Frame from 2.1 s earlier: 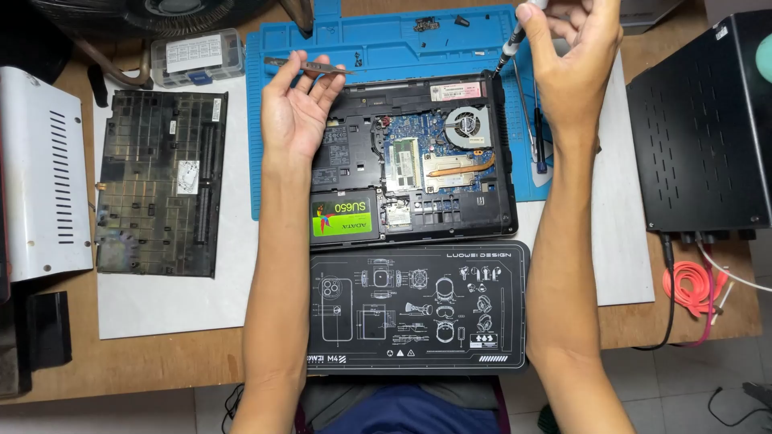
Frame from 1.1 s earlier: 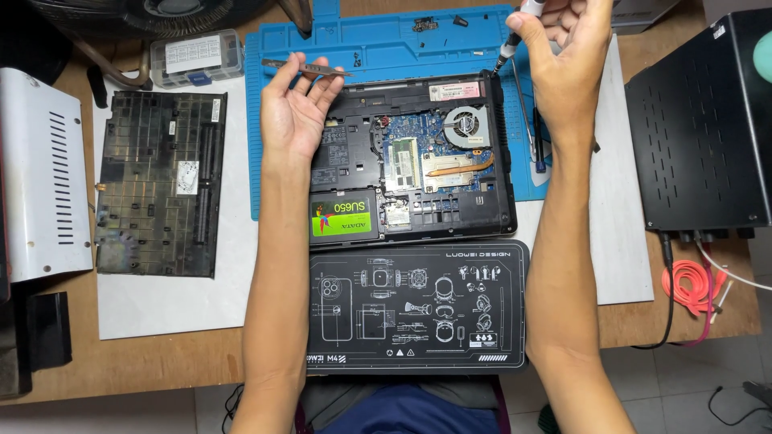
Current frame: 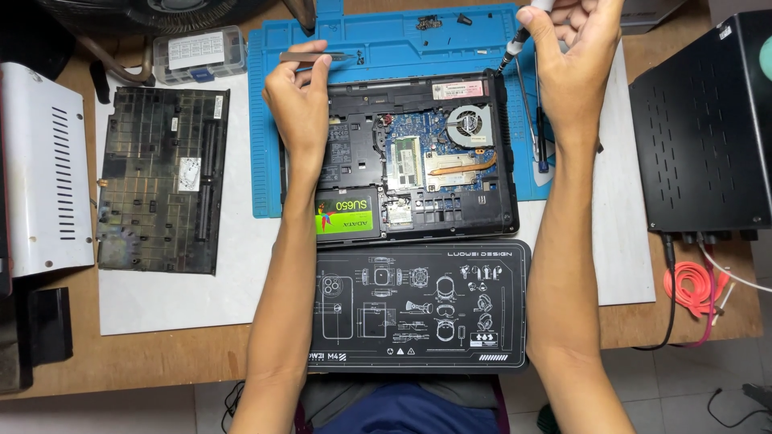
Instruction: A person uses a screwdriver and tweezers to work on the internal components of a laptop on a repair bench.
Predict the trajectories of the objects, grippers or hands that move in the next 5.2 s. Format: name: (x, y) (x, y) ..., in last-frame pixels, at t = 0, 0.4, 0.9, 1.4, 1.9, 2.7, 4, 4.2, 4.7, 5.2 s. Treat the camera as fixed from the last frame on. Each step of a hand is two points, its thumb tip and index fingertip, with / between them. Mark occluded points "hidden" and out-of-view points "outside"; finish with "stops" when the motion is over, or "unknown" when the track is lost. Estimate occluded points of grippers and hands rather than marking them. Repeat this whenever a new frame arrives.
white and black precision screwdriver: (525, 31) (526, 31) (525, 30) (524, 31) (523, 31) (512, 30) (476, 45) stops
silver metal tweezers: (316, 57) (323, 61) (325, 63) (314, 56) (338, 58) (359, 65) (347, 74) stops
left hand: (323, 56)/(330, 57) (334, 62)/(339, 58) (332, 64)/(340, 58) (320, 56)/(327, 48) (344, 57)/(350, 53) (367, 72)/(376, 68) (353, 74)/(343, 66) stops
right hand: (527, 8)/outside (529, 8)/outside (528, 8)/outside (528, 8)/outside (526, 6)/outside (521, 1)/outside (484, 30)/(498, 21) (482, 31)/(497, 22) stops

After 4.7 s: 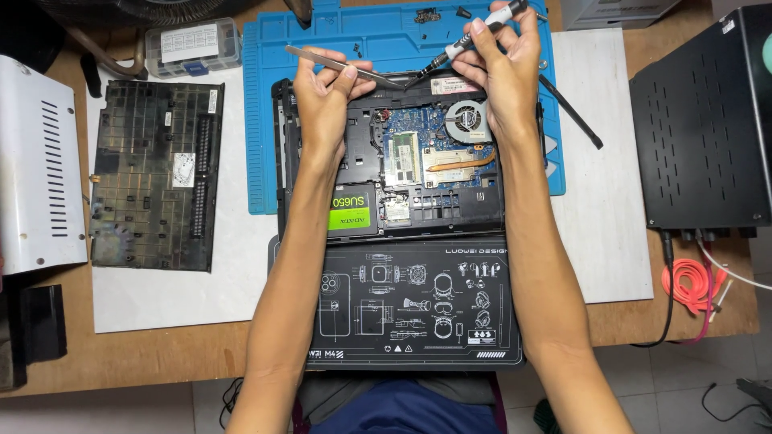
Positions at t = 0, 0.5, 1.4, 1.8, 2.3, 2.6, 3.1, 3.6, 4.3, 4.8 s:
white and black precision screwdriver: (470, 39) (470, 38) (475, 32) (478, 29) (480, 29) (482, 28) (482, 29) (480, 30) (473, 19) (464, 22)
silver metal tweezers: (344, 68) (344, 66) (343, 62) (342, 55) (336, 54) (341, 52) (340, 51) (336, 51) (332, 54) (330, 55)
left hand: (351, 67)/(341, 59) (352, 67)/(342, 59) (348, 58)/(339, 53) (342, 53)/(332, 46) (342, 51)/(330, 46) (350, 54)/(334, 44) (347, 52)/(333, 44) (341, 49)/(328, 44) (332, 51)/(322, 46) (330, 52)/(321, 47)
right hand: (477, 23)/(492, 13) (475, 23)/(492, 14) (493, 20)/(502, 9) (498, 19)/(506, 15) (500, 16)/(507, 15) (503, 17)/(506, 16) (502, 16)/(505, 16) (499, 19)/(504, 18) (508, 0)/outside (493, 2)/outside

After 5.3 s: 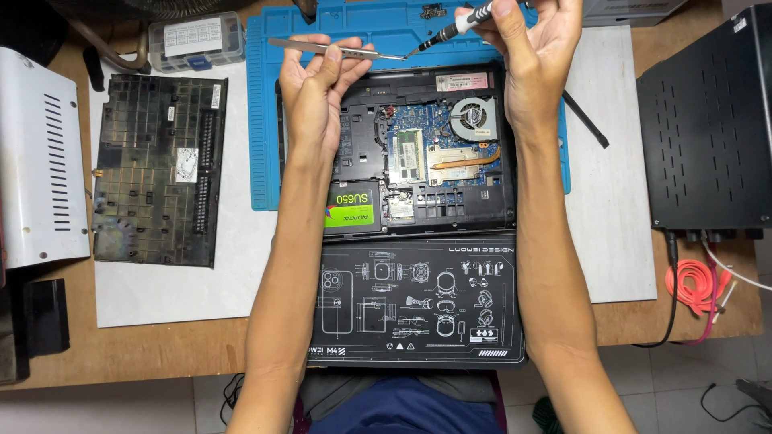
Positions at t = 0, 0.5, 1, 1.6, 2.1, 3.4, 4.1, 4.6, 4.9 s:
white and black precision screwdriver: (472, 19) (470, 22) (475, 18) (468, 15) (367, 16) (240, 26) (243, 19) stops
silver metal tweezers: (335, 51) (335, 50) (342, 45) (237, 27) (205, 20) (220, 29) (216, 36) stops
left hand: (335, 48)/(326, 41) (335, 48)/(326, 41) (342, 43)/(333, 35) (248, 22)/(244, 13) (218, 22)/(231, 19) (233, 30)/(247, 29) (227, 33)/(238, 26) stops
right hand: (500, 0)/outside (499, 3)/outside outside outside (367, 20)/outside (226, 42)/outside (245, 24)/outside stops

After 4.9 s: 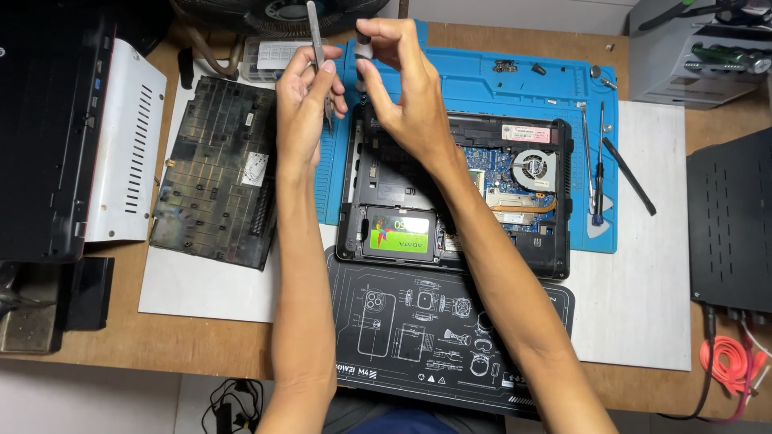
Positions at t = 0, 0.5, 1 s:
right hand: (363, 61)/(362, 26) (365, 61)/(361, 25) (349, 69)/(362, 34)

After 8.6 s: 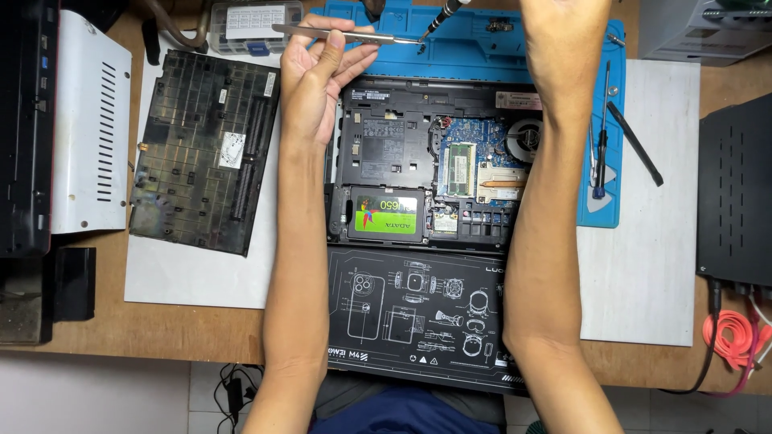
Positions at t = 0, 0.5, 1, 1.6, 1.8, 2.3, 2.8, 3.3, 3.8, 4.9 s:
white and black precision screwdriver: hidden hidden hidden (361, 124) (360, 122) (357, 126) (345, 139) (340, 145) (327, 166) (327, 160)
silver metal tweezers: (347, 35) (344, 35) (321, 29) (339, 45) stops
left hand: (340, 30)/(345, 30) (337, 30)/(346, 23) (312, 26)/(319, 19) (336, 39)/(346, 34) stops

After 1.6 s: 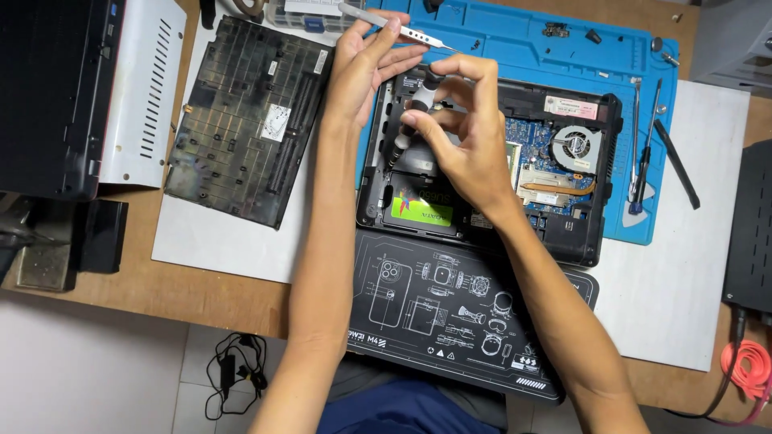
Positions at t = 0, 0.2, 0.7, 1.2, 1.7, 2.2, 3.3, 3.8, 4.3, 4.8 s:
white and black precision screwdriver: (417, 106) (418, 104) (415, 107) (403, 119) (396, 125) (382, 144) (381, 138) (379, 134) (381, 138) (389, 142)
right hand: (407, 109)/(442, 68) (410, 110)/(447, 72) (408, 117)/(437, 81) (396, 132)/(417, 95) (393, 138)/(411, 104) (372, 161)/(385, 134) (379, 155)/(388, 124) (378, 152)/(385, 123) (373, 160)/(390, 127) (368, 163)/(395, 131)

